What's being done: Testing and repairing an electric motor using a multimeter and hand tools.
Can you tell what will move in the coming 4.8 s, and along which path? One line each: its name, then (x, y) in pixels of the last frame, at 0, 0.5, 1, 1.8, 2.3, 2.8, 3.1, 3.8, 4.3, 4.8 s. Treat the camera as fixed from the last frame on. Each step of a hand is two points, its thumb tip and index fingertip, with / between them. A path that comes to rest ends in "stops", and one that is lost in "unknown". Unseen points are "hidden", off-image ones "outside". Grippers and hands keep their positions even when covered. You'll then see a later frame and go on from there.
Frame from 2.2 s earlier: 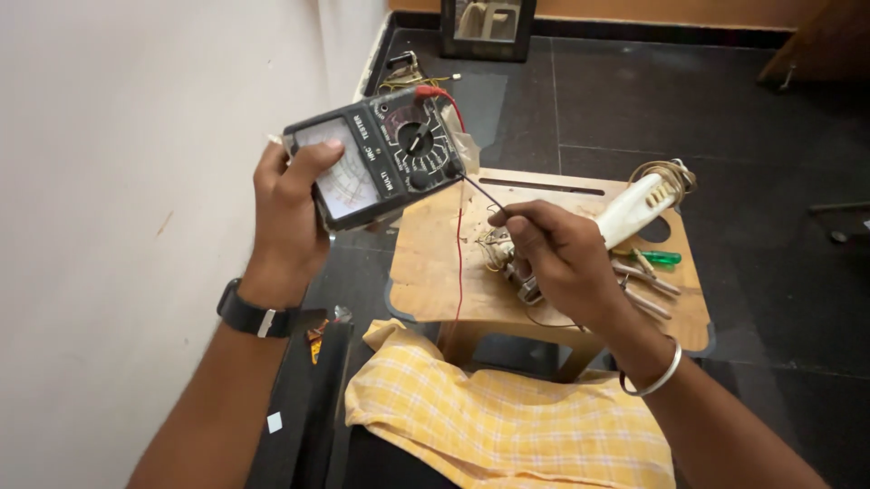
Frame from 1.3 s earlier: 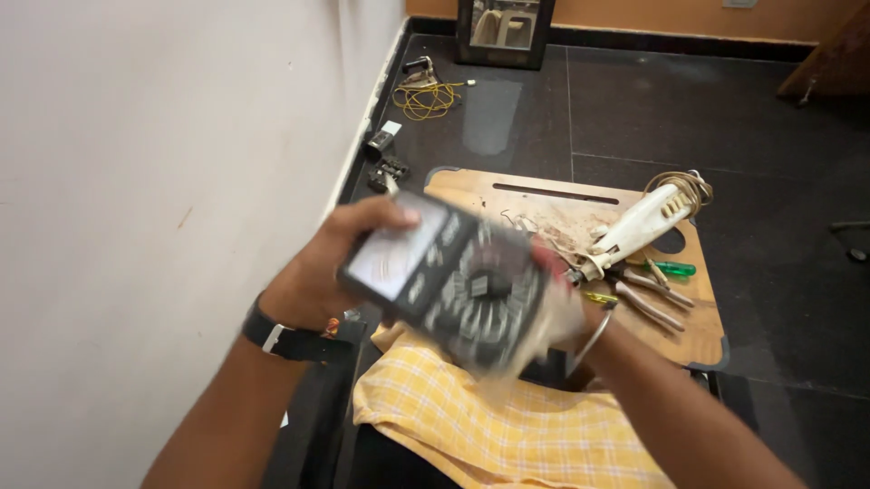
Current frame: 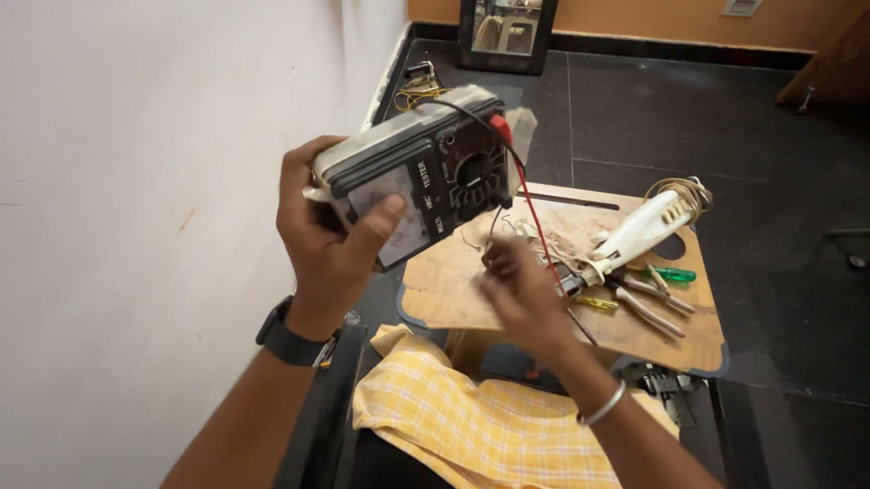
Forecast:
black analog multimeter with leads: (419, 177) (428, 162) (451, 301) (434, 232) (462, 318) (458, 343) (448, 311) (451, 267) (445, 270) (436, 270)
left hand: (392, 196)/(352, 149) (420, 205)/(358, 147) (393, 230)/(419, 200) (420, 227)/(386, 203) (415, 263)/(435, 251) (452, 323)/(442, 299) (438, 297)/(417, 280) (431, 268)/(419, 237) (431, 241)/(440, 250) (426, 253)/(416, 256)
right hand: (486, 272)/(495, 237) (495, 251)/(487, 226) (495, 289)/(497, 289) (493, 280)/(480, 277) (484, 321)/(482, 313) (506, 272)/(522, 260) (511, 298)/(498, 276) (486, 303)/(478, 270) (479, 237)/(466, 242) (448, 260)/(457, 241)

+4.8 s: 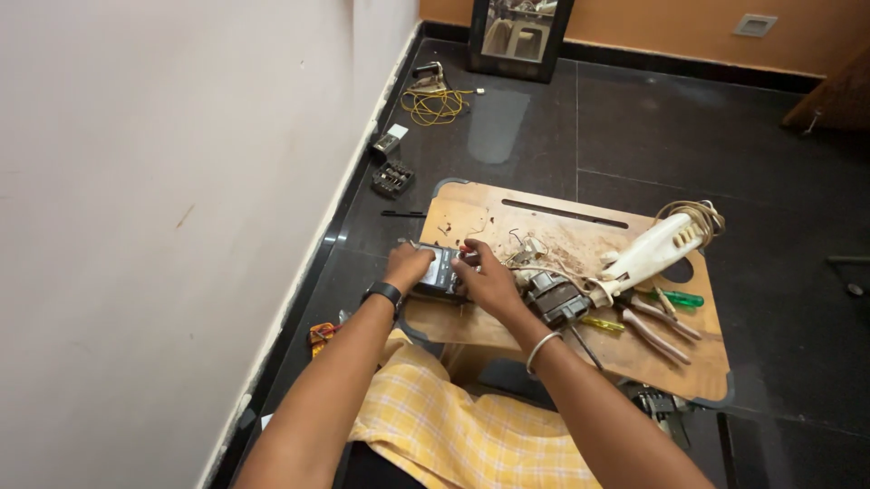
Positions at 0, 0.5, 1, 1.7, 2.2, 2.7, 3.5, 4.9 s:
black analog multimeter with leads: (440, 270) (458, 268) stops
fan motor with white stand and cord: (629, 269) (629, 269) (629, 269) (629, 269) (629, 269) (629, 269) (643, 262) (633, 237)
black electrical tape roll: hidden hidden hidden (604, 294) (695, 285) (693, 293) (686, 289) hidden
left hand: (430, 253)/(419, 255) (449, 242)/(435, 231) (473, 213)/(480, 210) (485, 220)/(490, 219) (507, 203)/(504, 200) (497, 235)/(489, 230) (610, 297)/(598, 258) (593, 290)/(582, 238)
right hand: (454, 262)/(464, 243) (573, 282)/(573, 272) (580, 300)/(587, 297) (586, 291)/(589, 290) (722, 268)/(703, 273) (726, 284)/(706, 285) (718, 278)/(697, 280) (618, 268)/(623, 266)

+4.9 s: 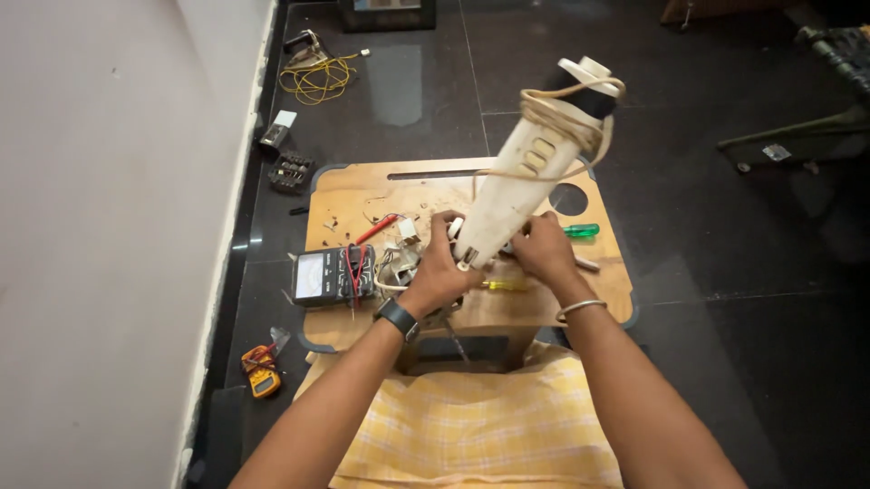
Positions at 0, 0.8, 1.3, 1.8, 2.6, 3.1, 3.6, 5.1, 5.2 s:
fan motor with white stand and cord: (500, 211) (472, 199) (449, 197) (467, 212) (464, 214) (467, 214) (467, 215) (462, 216) (460, 212)
pink-handled pliers: (582, 262) (582, 262) (582, 262) (582, 262) (582, 262) (582, 262) (582, 262) (549, 266) (554, 270)
green-handled screwdriver: (578, 231) (578, 231) (546, 230) (594, 274) (589, 281) (589, 292) (598, 297) (588, 275) (588, 275)
small yellow screwdriver: (504, 285) hidden hidden (578, 241) (605, 239) (601, 251) (596, 264) stops
black electrical tape roll: hidden (499, 276) (557, 207) (590, 238) (618, 250) (602, 257) (605, 262) hidden hidden
left hand: (481, 271)/(460, 216) (476, 271)/(438, 212) (456, 274)/(422, 223) (461, 286)/(432, 230) (459, 288)/(430, 234) (462, 288)/(432, 236) (460, 286)/(431, 234) stops
right hand: (511, 233)/(518, 227) (498, 292)/(511, 277) (560, 226)/(564, 210) (583, 257)/(592, 240) (603, 259)/(620, 261) (581, 275)/(610, 260) (589, 283)/(613, 265) (543, 261)/(560, 238) (545, 264)/(566, 240)

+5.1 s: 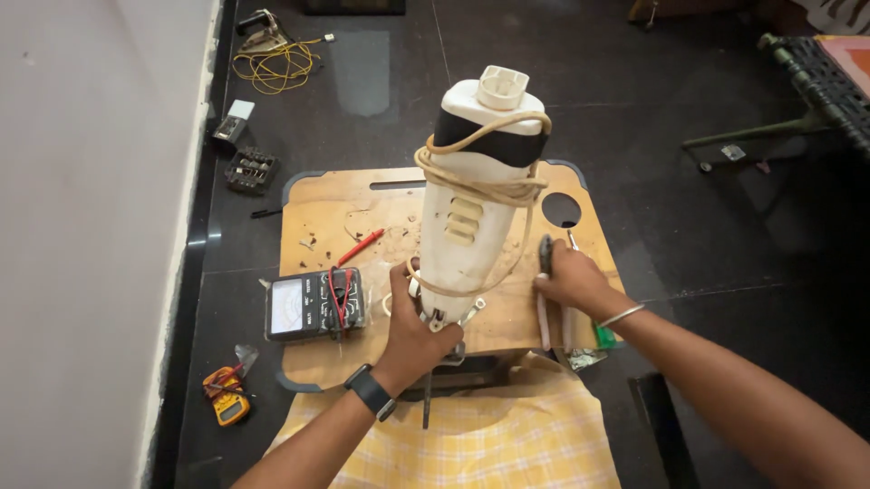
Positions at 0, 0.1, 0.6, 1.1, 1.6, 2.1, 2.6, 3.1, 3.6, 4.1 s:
black analog multimeter with leads: (315, 303) (315, 303) (315, 303) (315, 303) (315, 303) (315, 303) (315, 303) (315, 303) (314, 293) (347, 288)
fan motor with white stand and cord: (462, 244) (459, 240) (453, 227) (477, 173) (455, 125) (496, 193) (519, 220) (504, 215) stops
pink-handled pliers: (551, 292) (556, 297) (563, 266) stops
left hand: (457, 322)/(424, 262) (455, 322)/(422, 264) (455, 313)/(416, 257) (467, 248)/(439, 184) (422, 168)/(412, 115) (452, 224)/(455, 171) (488, 243)/(488, 200) (443, 229)/(438, 185) (345, 330)/(335, 258) (334, 312)/(383, 307)
right hand: (540, 282)/(558, 257) (543, 286)/(565, 260) (539, 286)/(559, 254) (502, 273)/(515, 266) (501, 271)/(514, 261) (496, 276)/(509, 264) (496, 283)/(505, 265) (489, 291)/(500, 272) stops

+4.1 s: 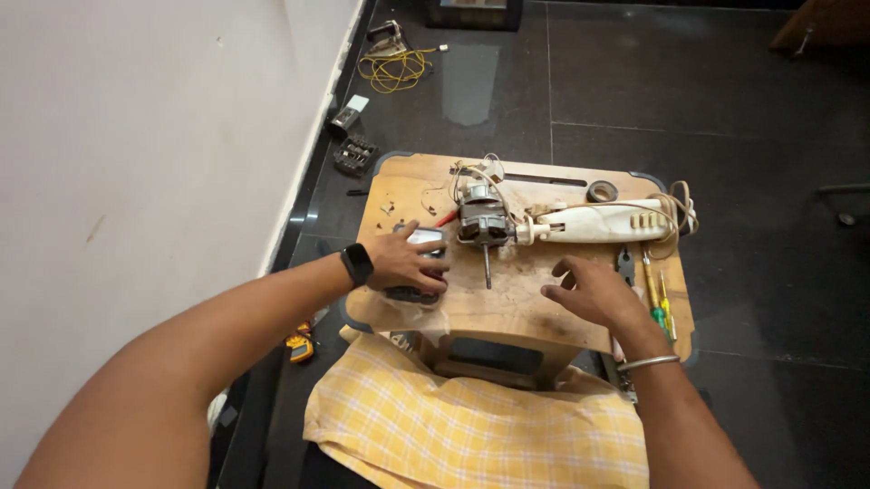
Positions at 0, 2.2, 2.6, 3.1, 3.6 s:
black analog multimeter with leads: (416, 264) (433, 248) stops
yellow digital multimeter: (299, 345) (291, 297) (353, 200) (438, 194) (441, 192)
left hand: (402, 285)/(445, 287) (295, 329)/(271, 297) (332, 227)/(343, 175) (412, 183)/(457, 172) (427, 180)/(463, 178)
right hand: (546, 291)/(559, 275) (524, 286)/(528, 276) (497, 315)/(504, 308) (517, 344)/(521, 336) (489, 335)/(494, 329)

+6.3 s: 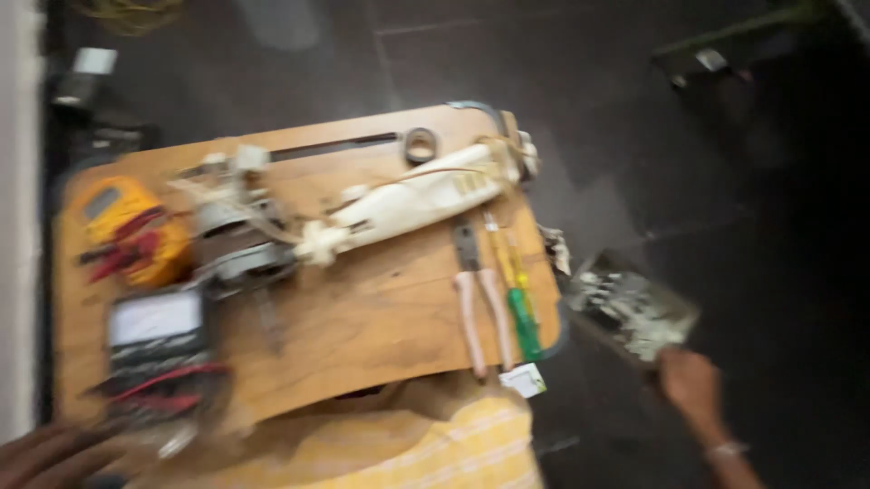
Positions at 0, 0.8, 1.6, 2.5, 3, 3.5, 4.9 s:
small yellow screwdriver: (526, 288) (526, 288) (526, 288) (526, 288) (526, 288) (539, 285) (404, 291)
open grey metal switch box: (632, 310) (398, 364) (389, 359) (372, 380) (371, 373) (384, 368) (384, 367)
left hand: (150, 483)/(137, 437) (331, 444)/(329, 429) (356, 444)/(340, 436) (380, 445)/(340, 342) (390, 449)/(348, 326) (397, 430)/(351, 322) (400, 406)/(337, 335)
right hand: (669, 349)/(668, 368) (486, 336)/(509, 355) (456, 306)/(472, 309) (378, 438)/(389, 360) (386, 412)/(372, 375) (539, 287)/(552, 281) (392, 295)/(398, 249)

